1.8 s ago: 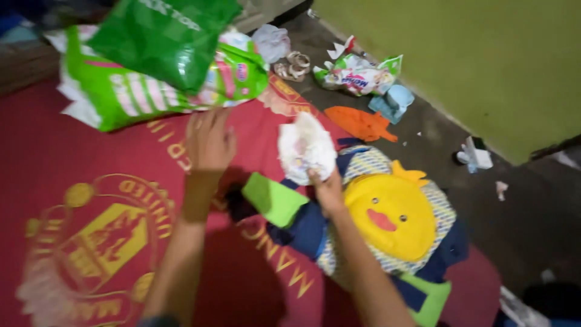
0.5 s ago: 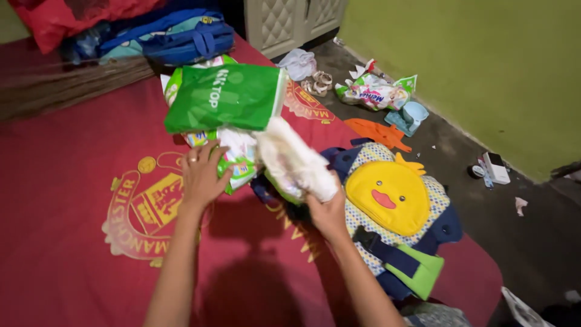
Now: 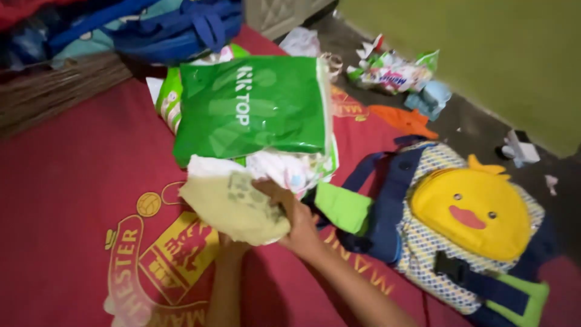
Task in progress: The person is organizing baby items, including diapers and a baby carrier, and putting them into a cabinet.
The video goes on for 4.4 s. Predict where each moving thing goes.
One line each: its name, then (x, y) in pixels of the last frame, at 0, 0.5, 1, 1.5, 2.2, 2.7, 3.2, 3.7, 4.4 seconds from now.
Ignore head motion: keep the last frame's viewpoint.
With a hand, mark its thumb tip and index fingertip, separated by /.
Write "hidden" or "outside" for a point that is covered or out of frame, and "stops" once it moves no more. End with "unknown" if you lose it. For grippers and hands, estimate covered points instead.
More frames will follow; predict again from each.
white diaper: (234, 202) (233, 184) (258, 189) (247, 177) (265, 171) hidden hidden hidden hidden
large green Merries diaper pack: (263, 162) (253, 150) (236, 162) (228, 167) (230, 173) (196, 132) (196, 132) hidden hidden
green KK TOP plastic bag: (252, 107) (252, 107) (252, 107) (252, 107) (252, 107) (245, 99) (550, 249) hidden hidden
left hand: (252, 203)/(243, 189) (253, 204)/(248, 191) (249, 202)/(249, 186) (252, 202)/(253, 194) (260, 208)/(239, 192) (272, 215)/(264, 204) (396, 298)/(399, 261) unknown
right hand: (255, 226)/(274, 201) (259, 197)/(254, 170) (273, 199)/(276, 191) (263, 202)/(248, 171) (251, 201)/(246, 185) (322, 108)/(316, 111) outside/(567, 247) unknown

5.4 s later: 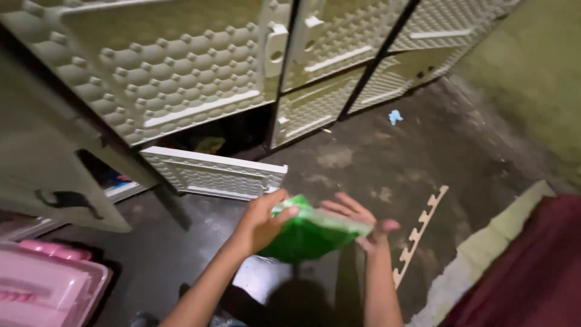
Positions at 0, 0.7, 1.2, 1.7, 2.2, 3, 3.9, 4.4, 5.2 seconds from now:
green KK TOP plastic bag: (309, 233) (341, 208) (224, 167) (177, 152) hidden hidden hidden hidden hidden
small cream plastic cabinet door: (216, 174) (181, 214) (149, 236) (162, 227) (159, 235) (210, 167) (225, 150) (225, 150) hidden
pink plastic box with handle: (41, 286) (41, 286) (41, 286) (41, 286) (41, 286) (41, 286) outside (0, 305) outside
left hand: (297, 210)/(288, 210) (267, 222)/(241, 224) (175, 201)/(164, 194) (182, 192)/(172, 177) (178, 187)/(174, 173) (212, 216)/(201, 186) outside outside outside
right hand: (364, 217)/(321, 199) (360, 222)/(356, 210) (251, 168)/(251, 158) (199, 116)/(213, 105) (184, 129)/(192, 113) (251, 204)/(254, 190) outside (61, 269)/(54, 257) outside

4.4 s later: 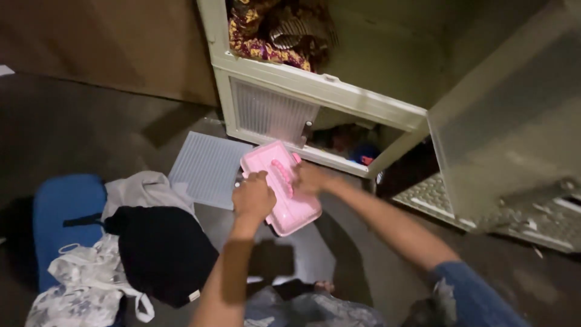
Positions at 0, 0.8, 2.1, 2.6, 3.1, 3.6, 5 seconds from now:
pink plastic box with handle: (281, 186) outside stops
left hand: (267, 189)/(263, 175) (156, 252)/(129, 251) unknown
right hand: (294, 184)/(292, 172) (220, 207)/(209, 199) outside unknown

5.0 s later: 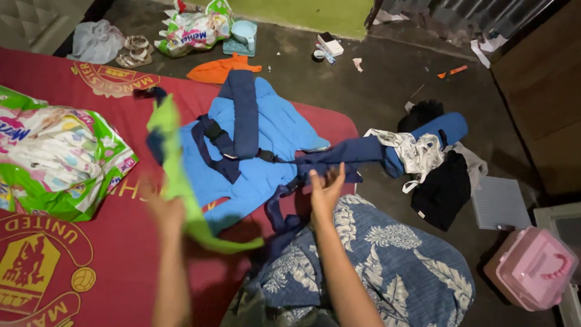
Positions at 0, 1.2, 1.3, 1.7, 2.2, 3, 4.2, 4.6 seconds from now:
baby carrier with yellow duck face: (241, 150) (242, 158) (237, 160) (229, 159) (230, 153) (255, 172) (241, 155) (245, 160)
left hand: (175, 194)/(144, 175) (196, 186)/(187, 162) (215, 186)/(214, 158) (235, 186)/(233, 162) (194, 164)/(205, 159) (204, 141)/(213, 117) (133, 127)/(127, 118) (139, 78)/(110, 61)
right hand: (312, 175)/(340, 163) (296, 174)/(285, 157) (305, 194)/(299, 187) (297, 224)/(292, 212) (218, 184)/(200, 159) (237, 226)/(222, 173) (309, 169)/(329, 160) (318, 167)/(335, 151)

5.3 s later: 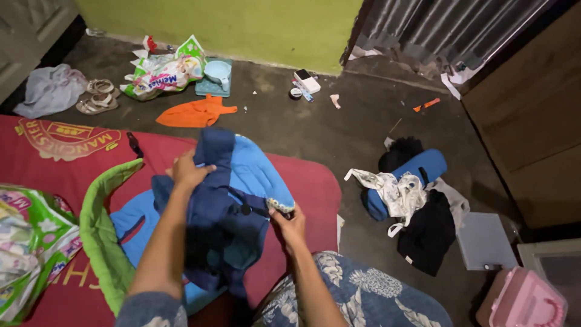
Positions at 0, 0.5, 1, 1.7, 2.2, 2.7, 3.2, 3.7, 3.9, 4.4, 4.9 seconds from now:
baby carrier with yellow duck face: (218, 213) (210, 205) (210, 192) (199, 194) (193, 188) stops
left hand: (217, 170)/(195, 151) (200, 198)/(203, 181) (213, 167)/(189, 163) (181, 164)/(177, 159) (179, 163)/(179, 159) (177, 167)/(176, 163) (182, 165)/(178, 163) (179, 164)/(175, 160) (181, 164)/(175, 160) (180, 163)/(173, 160) (177, 162)/(168, 159)
right hand: (270, 210)/(274, 203) (245, 227)/(257, 214) (224, 229)/(233, 214) (236, 252)/(227, 248) (185, 226)/(189, 207) (218, 241)/(211, 232) (224, 274)/(210, 242) (234, 267)/(235, 264) (237, 274)/(248, 277) (257, 292)/(238, 252) (189, 227)/(192, 222)

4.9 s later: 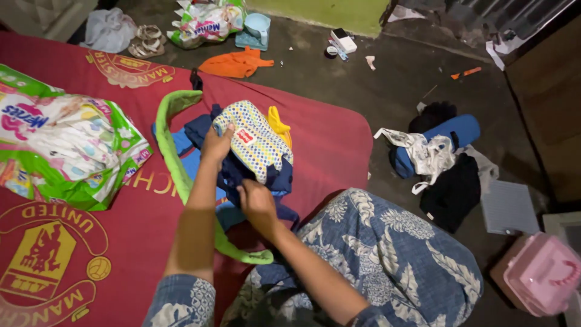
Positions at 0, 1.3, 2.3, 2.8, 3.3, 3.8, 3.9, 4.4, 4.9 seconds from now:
baby carrier with yellow duck face: (243, 153) (234, 155) (271, 155) (265, 155) (270, 156) (268, 158) (272, 157) stops
left hand: (233, 126)/(224, 121) (218, 139)/(211, 134) (243, 158)/(203, 141) (254, 159)/(250, 153) (260, 142)/(259, 137) (254, 146)/(240, 145) (256, 151)/(224, 146) (238, 165)/(239, 167) (244, 155)/(250, 150)
right hand: (239, 189)/(242, 185) (246, 173)/(270, 136) (283, 172)/(280, 154) (274, 180)/(282, 156) (264, 199)/(269, 169) (269, 174)/(288, 130) (271, 177)/(291, 129) (274, 175)/(284, 133) (256, 182)/(250, 150)

